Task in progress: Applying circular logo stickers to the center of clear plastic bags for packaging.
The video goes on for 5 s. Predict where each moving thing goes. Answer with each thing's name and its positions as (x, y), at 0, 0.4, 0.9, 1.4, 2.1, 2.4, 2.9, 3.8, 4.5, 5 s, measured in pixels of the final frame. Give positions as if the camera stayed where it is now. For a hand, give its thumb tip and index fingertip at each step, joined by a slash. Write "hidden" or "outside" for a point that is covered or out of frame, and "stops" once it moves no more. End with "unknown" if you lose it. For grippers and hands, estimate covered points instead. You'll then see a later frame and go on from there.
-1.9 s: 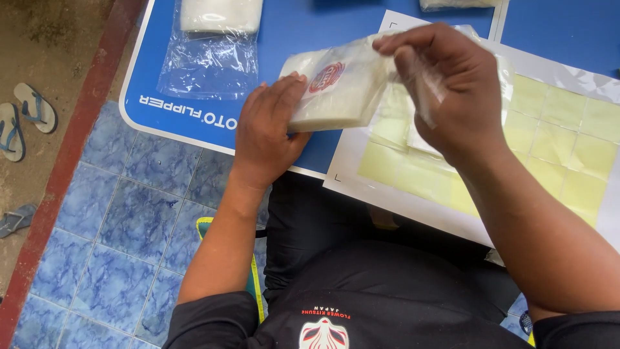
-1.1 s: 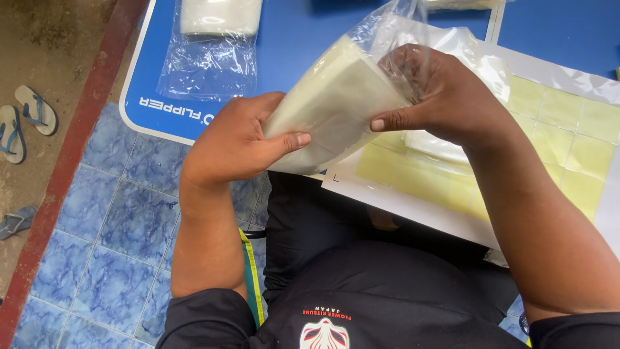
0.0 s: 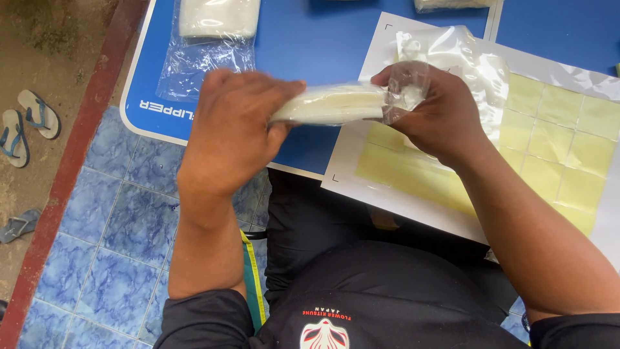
wrapped pack of labelled plastic bags: (331, 104) (330, 84) (325, 95) (319, 85) (309, 64) (315, 58) stops
bunch of clear bags with logo stickers: hidden hidden hidden hidden hidden hidden (458, 102) (358, 89) (391, 111) (375, 107)
left hand: (284, 118)/(301, 82) (290, 74)/(310, 59) (274, 110)/(286, 72) (363, 195)/(349, 130) (289, 126)/(310, 121) (337, 146)/(327, 115) (412, 124)/(406, 130) (333, 86)/(338, 66) (358, 85)/(379, 72) (351, 102)/(356, 81)
right hand: (384, 116)/(380, 92) (375, 129)/(377, 128) (342, 146)/(347, 154) (332, 174)/(338, 147) (423, 163)/(441, 113) (424, 166)/(438, 130) (455, 148)/(460, 142) (424, 158)/(427, 143) (380, 169)/(378, 152) (426, 171)/(431, 133)

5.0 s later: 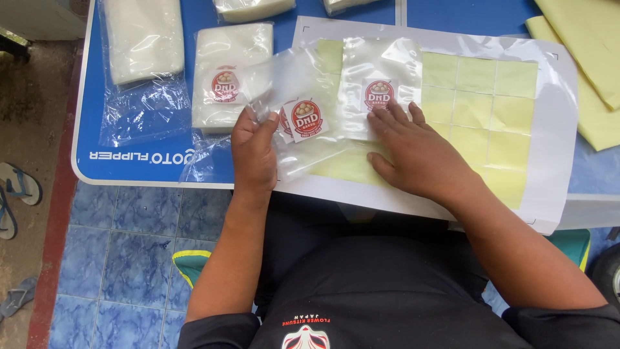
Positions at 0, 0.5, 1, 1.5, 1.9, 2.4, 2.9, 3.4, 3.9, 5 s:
left hand: (275, 112)/(276, 92) (269, 117)/(269, 95) (260, 104)/(276, 93) (268, 112)/(272, 93) (268, 111)/(271, 93) (265, 109)/(275, 92) (278, 114)/(280, 98) (280, 110)/(276, 92) (276, 108)/(278, 92) (275, 118)/(272, 91)
right hand: (370, 160)/(368, 122) (394, 133)/(400, 127) (324, 174)/(307, 162) (361, 159)/(364, 116) (394, 137)/(396, 129) (308, 172)/(296, 159) (351, 164)/(344, 119) (401, 141)/(398, 129) (325, 159)/(309, 139) (401, 141)/(396, 129)

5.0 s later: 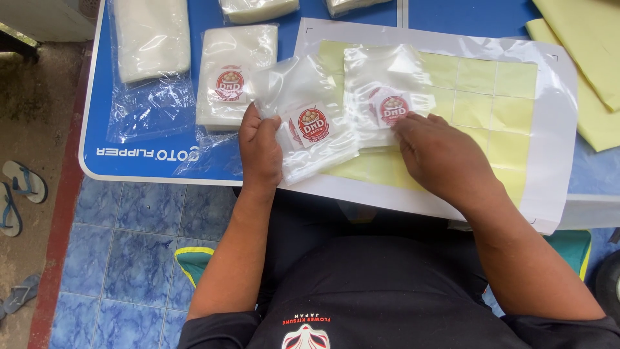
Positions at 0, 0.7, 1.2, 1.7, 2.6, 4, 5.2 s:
left hand: (279, 116)/(276, 90) (290, 108)/(283, 93) (283, 110)/(279, 93) stops
right hand: (402, 140)/(398, 129) (312, 185)/(301, 163) (376, 155)/(370, 125) (411, 113)/(405, 100) (373, 166)/(371, 126) (383, 156)/(375, 133) (335, 160)/(326, 133)

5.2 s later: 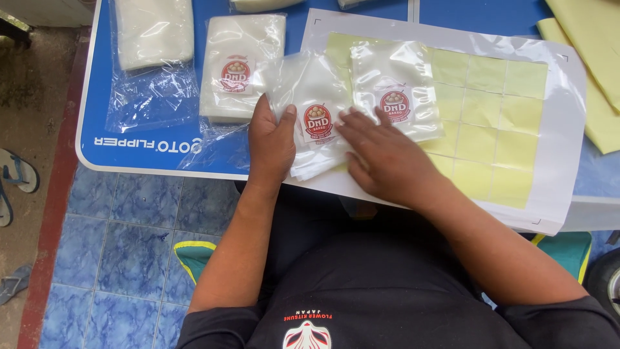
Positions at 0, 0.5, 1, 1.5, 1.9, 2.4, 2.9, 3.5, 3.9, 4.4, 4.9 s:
bunch of clear bags with logo stickers: (314, 115) (315, 115) (314, 115) (313, 114) (340, 129) (333, 118) (343, 116) (359, 162) (365, 171) (368, 160) (363, 182)
left hand: (290, 104)/(290, 90) (292, 104)/(286, 84) (292, 98)/(290, 81) (291, 99)/(294, 83) (316, 109)/(316, 90) (310, 101)/(315, 96) (294, 115)/(305, 92) (318, 128)/(323, 105) (315, 136)/(326, 116) (319, 135)/(322, 105) (326, 164)/(343, 153)
right hand: (342, 156)/(333, 128) (397, 149)/(395, 141) (357, 136)/(356, 125) (325, 149)/(336, 104) (359, 117)/(361, 96) (404, 110)/(370, 100) (368, 109)/(370, 95) (378, 149)/(372, 142) (404, 152)/(387, 142) (408, 147)/(393, 131) (412, 176)/(385, 143)

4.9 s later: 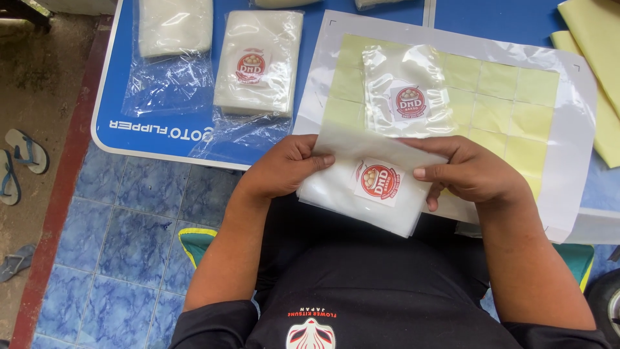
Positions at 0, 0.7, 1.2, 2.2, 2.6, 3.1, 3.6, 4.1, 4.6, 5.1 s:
wrapped pack of labelled plastic bags: (258, 63) (258, 63) (258, 63) (258, 63) (265, 66) (273, 70) (274, 72) (274, 73) (261, 77) (255, 83)
bunch of clear bags with logo stickers: (368, 179) (337, 121) (342, 114) (356, 109) (391, 101) (416, 106) (395, 123) (419, 114) (392, 94) (356, 81)
left hand: (333, 158)/(350, 149) (319, 106)/(334, 98) (305, 103)/(321, 92) (238, 143)/(249, 119) (285, 126)/(290, 113) (287, 138)/(286, 117) (293, 138)/(293, 130) (283, 132)/(286, 124) (231, 124)/(238, 115) (220, 127)/(223, 119)
right hand: (417, 176)/(392, 143) (383, 152)/(379, 121) (368, 154)/(378, 118) (370, 136)/(374, 120) (403, 128)/(403, 116) (432, 134)/(436, 112) (419, 145)/(418, 119) (441, 135)/(445, 112) (405, 116)/(408, 105) (360, 101)/(372, 86)

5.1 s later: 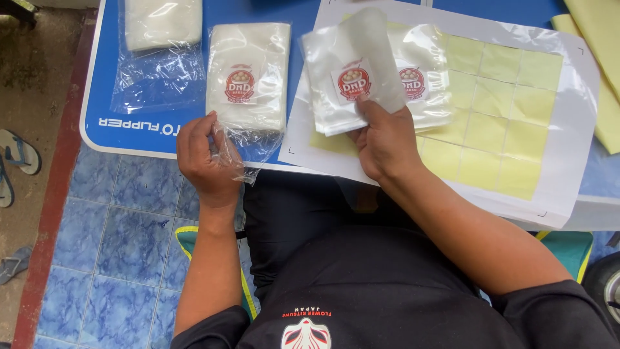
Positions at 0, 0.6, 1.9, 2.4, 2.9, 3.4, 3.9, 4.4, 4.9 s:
wrapped pack of labelled plastic bags: (247, 78) (253, 74) (255, 66) (251, 52) (252, 58) (254, 59) (257, 47) (258, 50) (254, 46)
bunch of clear bags with logo stickers: (352, 73) (375, 51) (327, 41) (320, 34) (332, 36) stops
single clear bag with logo sticker: hidden hidden hidden hidden (327, 49) (337, 48) (339, 38) (346, 45) (329, 97)
yellow and white sticker backing sheet: (438, 107) (438, 107) (452, 92) stops
loose pile of labelled clear bags: (418, 78) (418, 78) (452, 37) stops
left hand: (212, 125)/(215, 116) (307, 142)/(268, 118) (303, 139)/(270, 99) (274, 109)/(271, 105) (281, 134)/(280, 114) (283, 122)/(283, 101) (293, 109)/(285, 88) (297, 132)/(287, 107) (274, 147)/(298, 119)
right hand: (357, 94)/(369, 78) (375, 75)/(394, 58) (366, 38)/(373, 34) (350, 97)/(336, 64) (347, 97)/(344, 73) (365, 81)/(364, 78) (399, 49)/(400, 37) (382, 61)/(379, 55) (370, 104)/(369, 103)

